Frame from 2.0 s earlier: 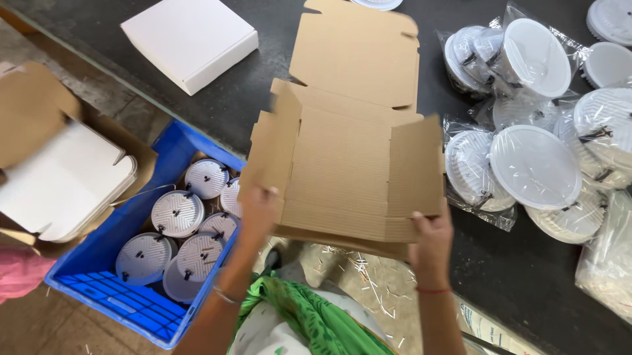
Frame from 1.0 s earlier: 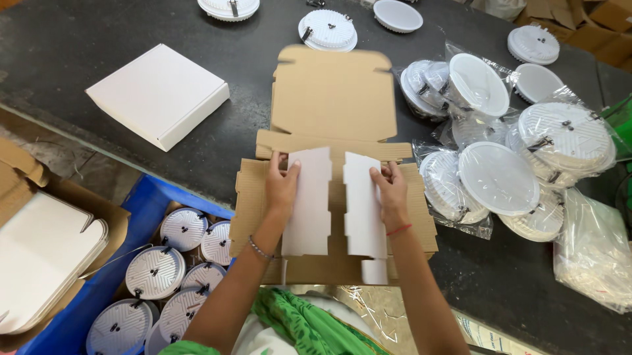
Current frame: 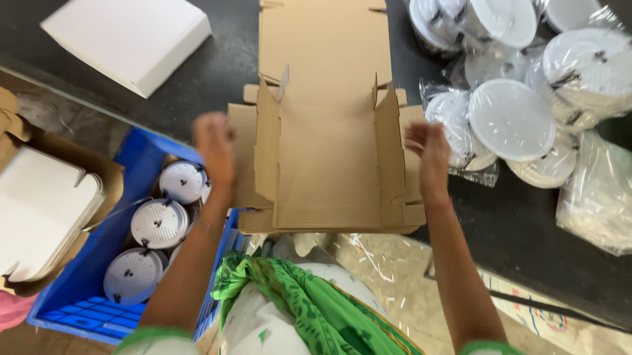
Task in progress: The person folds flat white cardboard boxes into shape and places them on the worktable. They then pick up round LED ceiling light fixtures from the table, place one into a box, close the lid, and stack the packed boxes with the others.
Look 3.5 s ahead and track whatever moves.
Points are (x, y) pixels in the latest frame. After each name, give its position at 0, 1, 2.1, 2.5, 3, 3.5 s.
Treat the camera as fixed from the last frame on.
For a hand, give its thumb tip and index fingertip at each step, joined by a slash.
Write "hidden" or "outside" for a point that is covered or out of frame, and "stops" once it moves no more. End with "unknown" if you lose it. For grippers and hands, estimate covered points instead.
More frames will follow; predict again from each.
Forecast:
white cardboard folding box: (328, 128) (323, 108) (326, 97) (327, 105) (328, 107) (340, 104)
left hand: (217, 118)/(223, 119) (247, 166)/(243, 142) (257, 58)/(281, 74) (272, 97)/(260, 82) (278, 115)/(264, 94) (317, 173)/(304, 164)
right hand: (440, 125)/(414, 128) (339, 201)/(329, 188) (335, 192)/(327, 185) (326, 195)/(298, 180) (324, 213)/(329, 199) (360, 183)/(354, 167)

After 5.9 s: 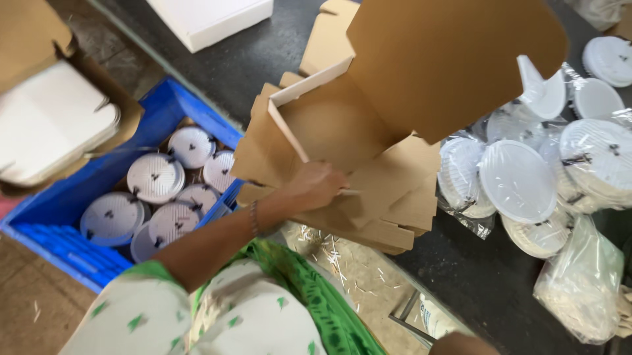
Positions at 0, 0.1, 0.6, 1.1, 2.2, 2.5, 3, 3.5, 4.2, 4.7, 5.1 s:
white cardboard folding box: (370, 113) (368, 114) (364, 129) (361, 119) (354, 123) (360, 106) (355, 107) (358, 82) (353, 82) (342, 114) (337, 129)
round LED light in plastic bag: (517, 180) (517, 180) (517, 180) (517, 180) (517, 180) (517, 180) (548, 162) (364, 147) (323, 128) (323, 128) hidden
left hand: (341, 189)/(343, 186) (327, 191)/(328, 189) (303, 180)/(306, 179) (322, 202)/(316, 199) (331, 187)/(316, 187) (370, 207)/(379, 163) (333, 185)/(337, 182) (274, 113)/(280, 101) (307, 11)/outside (293, 95)/(310, 84) (281, 178)/(295, 127)
right hand: outside (473, 286)/(541, 231) (387, 209)/(373, 201) (379, 196)/(359, 186) (332, 189)/(349, 176) (438, 162)/(461, 147) (551, 195)/(547, 189) (417, 148)/(412, 140) (437, 56)/(449, 47) (403, 153)/(409, 122) (364, 203)/(382, 155)

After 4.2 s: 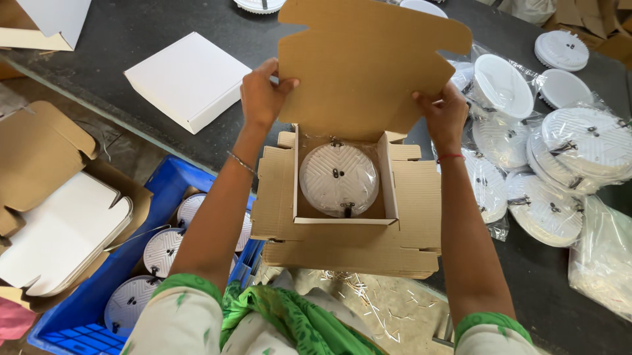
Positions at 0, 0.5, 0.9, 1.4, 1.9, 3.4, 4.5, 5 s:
white cardboard folding box: (351, 133) (349, 164) (346, 176) (355, 112) (360, 97) (360, 93) (354, 98) (358, 156)
left hand: (295, 83)/(287, 71) (298, 156)/(311, 143) (304, 232)/(306, 182) (314, 86)/(298, 55) (314, 32)/(310, 34) (317, 33)/(313, 35) (299, 92)/(307, 55) (265, 194)/(289, 162)
right hand: (416, 94)/(424, 84) (411, 183)/(409, 156) (386, 236)/(390, 187) (427, 97)/(440, 80) (433, 74)/(431, 70) (426, 93)/(433, 72) (404, 123)/(417, 120) (425, 157)/(396, 168)

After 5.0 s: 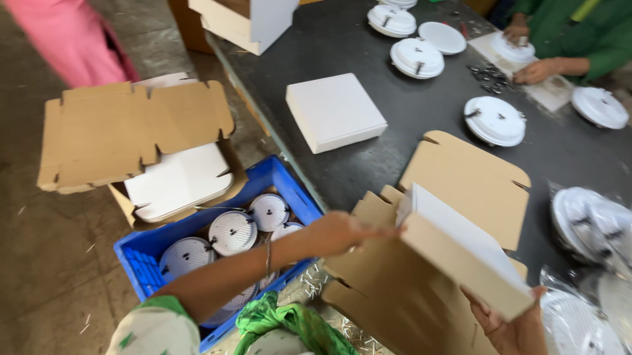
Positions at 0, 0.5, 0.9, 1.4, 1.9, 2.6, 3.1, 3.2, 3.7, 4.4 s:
white cardboard folding box: (464, 251) (390, 151) (331, 90) (338, 88) (336, 82) (336, 103) stops
white cardboard folding box: (415, 271) (415, 271) (415, 271) (415, 271) (415, 271) (415, 271) (435, 256) (439, 256) (425, 257) (427, 248)
left hand: (357, 243)/(400, 229) (291, 196)/(291, 181) (334, 141)/(307, 107) (330, 142)/(308, 102) (328, 139)/(306, 101) (324, 255)/(322, 235) (338, 277)/(325, 244) (338, 277)/(325, 244) (333, 282)/(335, 271) (398, 268)/(396, 238)
right hand: (536, 288)/(490, 279) (423, 201)/(421, 186) (381, 130)/(398, 137) (377, 117)/(389, 122) (373, 107)/(385, 112) (519, 332)/(547, 339) outside outside outside (464, 307)/(452, 295)

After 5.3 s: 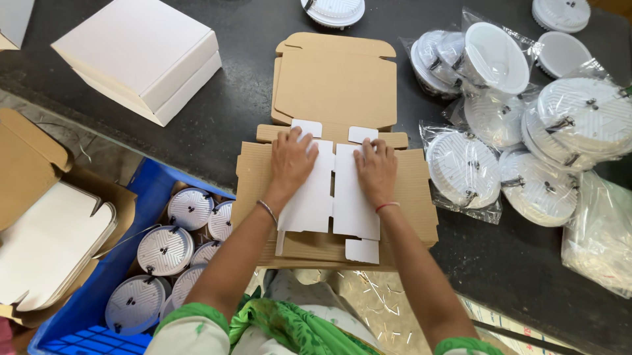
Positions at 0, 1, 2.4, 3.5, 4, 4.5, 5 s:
white cardboard folding box: (334, 153) (334, 166) (335, 148) (353, 153) (344, 146) (348, 139) (362, 143)
left hand: (315, 143)/(310, 136) (307, 258)/(303, 233) (271, 130)/(274, 126) (351, 226)/(338, 197) (295, 175)/(299, 161) (297, 197)/(303, 198) (341, 233)/(329, 208)
right hand: (358, 152)/(365, 142) (356, 281)/(359, 264) (330, 240)/(305, 223) (366, 221)/(366, 209) (332, 239)/(338, 226) (391, 190)/(386, 186) (393, 208)/(378, 190)

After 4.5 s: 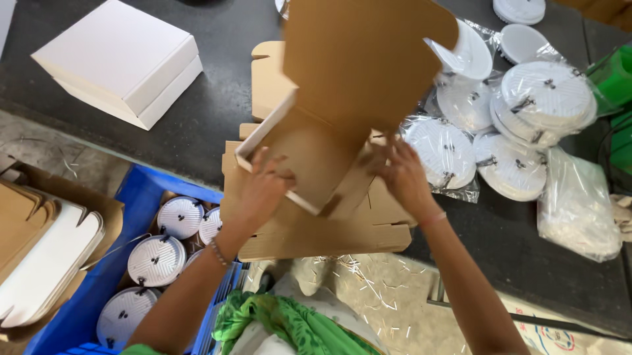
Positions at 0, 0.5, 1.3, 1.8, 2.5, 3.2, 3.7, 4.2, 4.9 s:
white cardboard folding box: (331, 128) (344, 129) (339, 127) (344, 131) (317, 135) (306, 115) (306, 115) (305, 112) (308, 153)
round LED light in plastic bag: (440, 153) (440, 153) (440, 153) (440, 153) (444, 153) (308, 168) (306, 156) (306, 156) hidden
left hand: (285, 188)/(291, 189) (329, 217)/(316, 194) (323, 192)/(316, 174) (335, 189)/(316, 190) (337, 213)/(347, 199) (240, 163)/(238, 151) (258, 72)/(217, 38) (271, 77)/(253, 43) (266, 206)/(265, 161)
right hand: (374, 173)/(370, 169) (378, 190)/(362, 174) (351, 180)/(341, 160) (330, 189)/(344, 178) (444, 192)/(448, 171) (329, 202)/(327, 172) (357, 133)/(371, 112) (366, 87)/(376, 66) (352, 207)/(355, 166)

